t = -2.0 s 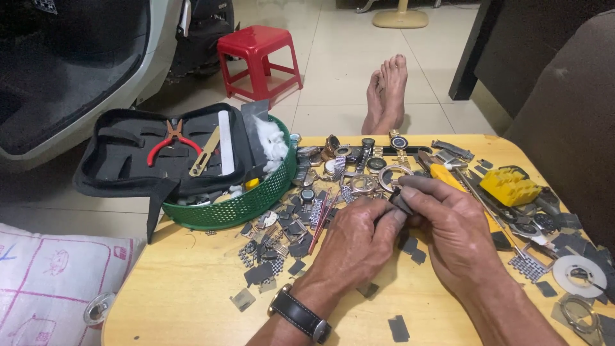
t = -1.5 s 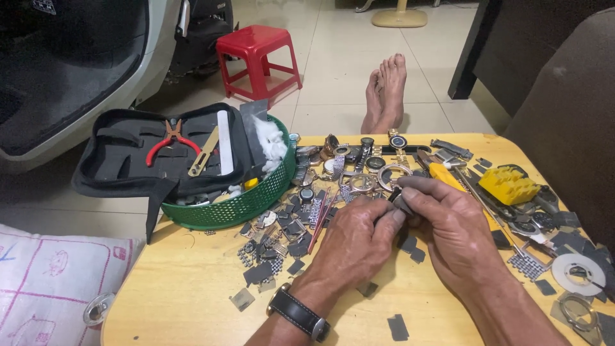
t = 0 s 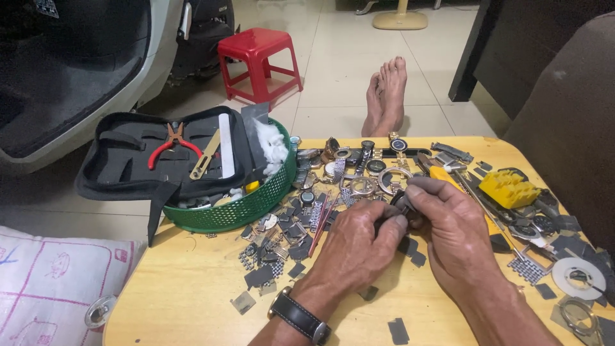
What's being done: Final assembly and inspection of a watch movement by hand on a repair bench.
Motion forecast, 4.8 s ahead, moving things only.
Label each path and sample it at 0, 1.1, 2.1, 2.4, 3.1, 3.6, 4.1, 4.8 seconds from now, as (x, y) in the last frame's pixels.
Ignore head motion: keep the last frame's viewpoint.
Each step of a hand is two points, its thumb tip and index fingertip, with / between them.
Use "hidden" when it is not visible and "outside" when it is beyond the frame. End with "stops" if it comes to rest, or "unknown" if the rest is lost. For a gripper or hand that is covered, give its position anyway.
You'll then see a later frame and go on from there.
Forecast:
small metal watch case: (397, 203) (397, 202) hidden hidden (396, 212) hidden hidden (379, 188)
small dark gray sandpaper piece: (407, 203) (407, 200) (402, 208) (401, 210) (411, 194) (400, 201) (399, 205) (389, 181)
left hand: (398, 223)/(395, 235) (400, 225)/(399, 237) (395, 223)/(401, 224) (400, 224)/(406, 233) (391, 229)/(406, 217) (393, 220)/(398, 215) (389, 221)/(394, 220) (367, 179)/(379, 186)
right hand: (413, 195)/(408, 182) (416, 190)/(408, 179) (412, 198)/(408, 177) (408, 202)/(409, 178) (416, 189)/(414, 179) (407, 201)/(406, 183) (405, 205)/(404, 190) (389, 184)/(394, 190)

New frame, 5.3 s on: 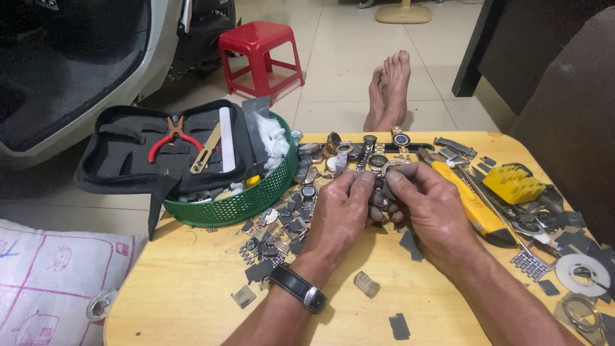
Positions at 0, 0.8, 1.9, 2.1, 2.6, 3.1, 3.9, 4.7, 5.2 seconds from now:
small dark gray sandpaper piece: (392, 176) (390, 180) (397, 171) (391, 173) (388, 177) (389, 171) (387, 179) (391, 189) (392, 191)
left hand: (366, 176)/(378, 187) (373, 177)/(382, 194) (386, 190)/(384, 184) (385, 197)/(385, 186) (378, 192)/(381, 176) (381, 189)/(384, 175) (374, 182)/(380, 185) (374, 185)/(384, 192) (370, 181)/(381, 190)
right hand: (388, 177)/(387, 175) (391, 177)/(388, 183) (402, 167)/(400, 178) (393, 166)/(398, 185) (400, 172)/(387, 185) (406, 167)/(395, 171) (392, 173)/(390, 179) (392, 180)/(387, 188) (398, 183)/(383, 193)

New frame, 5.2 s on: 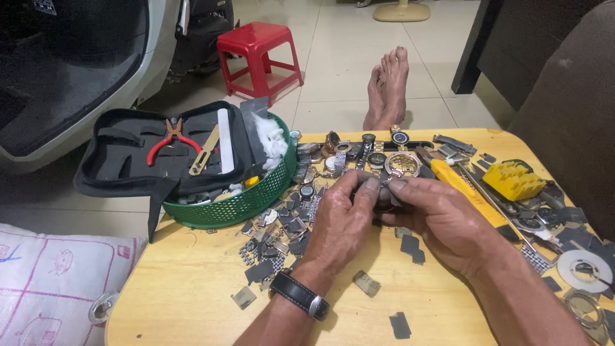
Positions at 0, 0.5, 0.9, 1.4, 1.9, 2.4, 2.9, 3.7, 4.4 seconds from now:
small dark gray sandpaper piece: (392, 190) (390, 191) (391, 191) (391, 179) (388, 177) (390, 187) (396, 184) (396, 175) (402, 185)
right hand: (398, 182)/(383, 192) (390, 179)/(378, 193) (397, 177)/(379, 192) (397, 170)/(379, 190) (395, 171)/(381, 192) (400, 175)/(382, 194) (403, 173)/(386, 188) (398, 163)/(383, 185) (413, 167)/(389, 186)

